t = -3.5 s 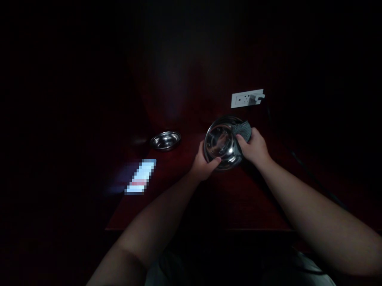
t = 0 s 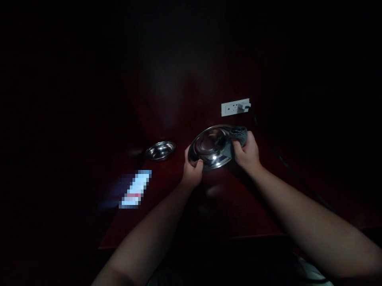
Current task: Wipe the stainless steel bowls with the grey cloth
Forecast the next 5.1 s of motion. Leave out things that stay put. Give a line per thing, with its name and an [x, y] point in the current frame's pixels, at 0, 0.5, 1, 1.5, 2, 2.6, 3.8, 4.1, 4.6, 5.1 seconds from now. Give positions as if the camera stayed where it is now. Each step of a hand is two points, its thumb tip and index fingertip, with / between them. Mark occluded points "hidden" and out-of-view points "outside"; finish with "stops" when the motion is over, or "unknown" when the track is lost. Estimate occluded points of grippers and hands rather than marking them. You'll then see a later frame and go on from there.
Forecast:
large stainless steel bowl: [213, 146] [205, 142] [205, 138] [212, 148] [212, 155] [197, 150] [205, 153] [205, 153] [206, 153] [204, 156]
grey cloth: [238, 137] [232, 141] [234, 141] [228, 142] [228, 136] [217, 142] [223, 144] [223, 144] [224, 145] [223, 148]
left hand: [201, 159]/[194, 146] [222, 172]/[223, 148] [215, 167]/[225, 154] [219, 169]/[222, 172] [197, 157]/[206, 165] [174, 147]/[179, 145] [183, 145]/[193, 144] [185, 145]/[192, 146] [187, 145]/[194, 148] [182, 146]/[193, 147]
right hand: [234, 140]/[237, 140] [231, 139]/[237, 142] [233, 141]/[232, 138] [231, 147]/[223, 137] [231, 143]/[221, 141] [219, 149]/[218, 134] [223, 148]/[224, 130] [222, 149]/[222, 132] [225, 147]/[224, 131] [221, 149]/[224, 133]

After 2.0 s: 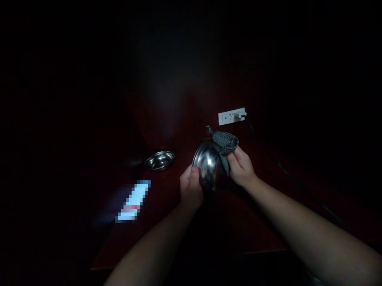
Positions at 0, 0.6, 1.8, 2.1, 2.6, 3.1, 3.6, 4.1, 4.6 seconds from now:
large stainless steel bowl: [209, 164] [195, 159] [203, 163] [203, 163] [204, 162] [202, 165] [206, 156] [205, 158] [206, 159]
grey cloth: [224, 145] [215, 151] [220, 154] [220, 153] [221, 155] [220, 157] [226, 151] [223, 155] [224, 155]
left hand: [194, 167]/[204, 175] [172, 157]/[177, 155] [181, 155]/[191, 154] [183, 156]/[190, 156] [185, 155]/[192, 157] [180, 156]/[191, 157] [188, 158]/[197, 157] stops
right hand: [227, 153]/[218, 151] [216, 159]/[215, 144] [220, 157]/[221, 140] [219, 158]/[219, 141] [222, 156]/[221, 141] [218, 159]/[221, 142] [224, 153]/[230, 138] [222, 157]/[225, 141] [221, 159]/[225, 139]

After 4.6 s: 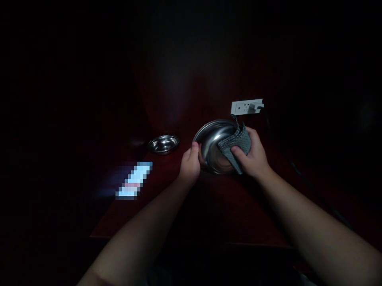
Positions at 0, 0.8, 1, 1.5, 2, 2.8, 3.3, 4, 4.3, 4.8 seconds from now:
left hand: [194, 143]/[204, 146] [197, 152]/[199, 154] [198, 151]/[200, 153] [199, 149]/[201, 152] [198, 147]/[200, 149] [198, 147]/[201, 149] [199, 147]/[202, 154] [197, 146]/[202, 145] [198, 146]/[202, 144] [199, 144]/[204, 144]
right hand: [231, 149]/[239, 128] [230, 149]/[239, 128] [231, 149]/[240, 128] [231, 148]/[241, 127] [241, 143]/[241, 128] [241, 142]/[239, 127] [250, 137]/[239, 129] [228, 150]/[235, 130] [230, 148]/[235, 131] [232, 146]/[234, 130]

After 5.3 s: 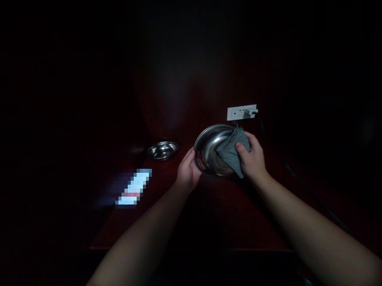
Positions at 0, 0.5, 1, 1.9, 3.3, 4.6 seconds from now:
large stainless steel bowl: [214, 150] [212, 155] [212, 159] [213, 157] [216, 161] [215, 160]
grey cloth: [233, 149] [230, 153] [228, 156] [229, 153] [231, 156] [228, 156]
left hand: [195, 150]/[202, 146] [197, 151]/[201, 152] [199, 152]/[204, 152] [204, 157]/[206, 154] [212, 163]/[208, 154] [209, 161]/[205, 153]
right hand: [236, 144]/[238, 134] [230, 149]/[231, 137] [227, 154]/[227, 138] [230, 148]/[232, 138] [229, 150]/[228, 143] [226, 152]/[227, 141]

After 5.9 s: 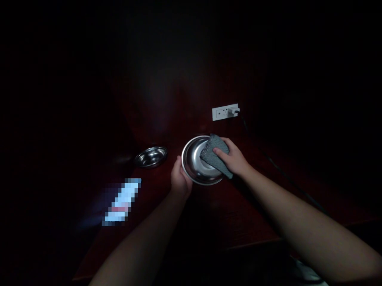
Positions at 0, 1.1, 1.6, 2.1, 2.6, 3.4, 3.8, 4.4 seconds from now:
left hand: [182, 155]/[193, 152] [199, 167]/[192, 156] [194, 159]/[193, 155] stops

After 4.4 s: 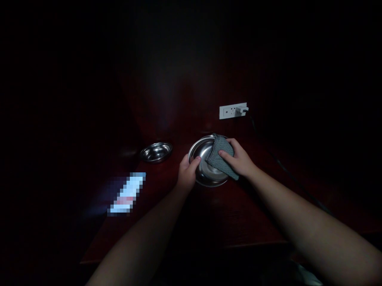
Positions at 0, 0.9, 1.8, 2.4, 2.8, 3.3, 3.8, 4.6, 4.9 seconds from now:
left hand: [200, 157]/[199, 154] [196, 158]/[198, 149] [206, 164]/[199, 152] [205, 164]/[199, 154] [203, 162]/[199, 152] [203, 164]/[201, 151] [202, 159]/[200, 153] [208, 165]/[202, 153] [209, 167]/[202, 153]
right hand: [219, 152]/[222, 144] [227, 144]/[229, 139] [222, 148]/[225, 140] [222, 149]/[224, 140] [221, 150]/[222, 142] [227, 143]/[228, 140] [224, 144]/[227, 142] stops

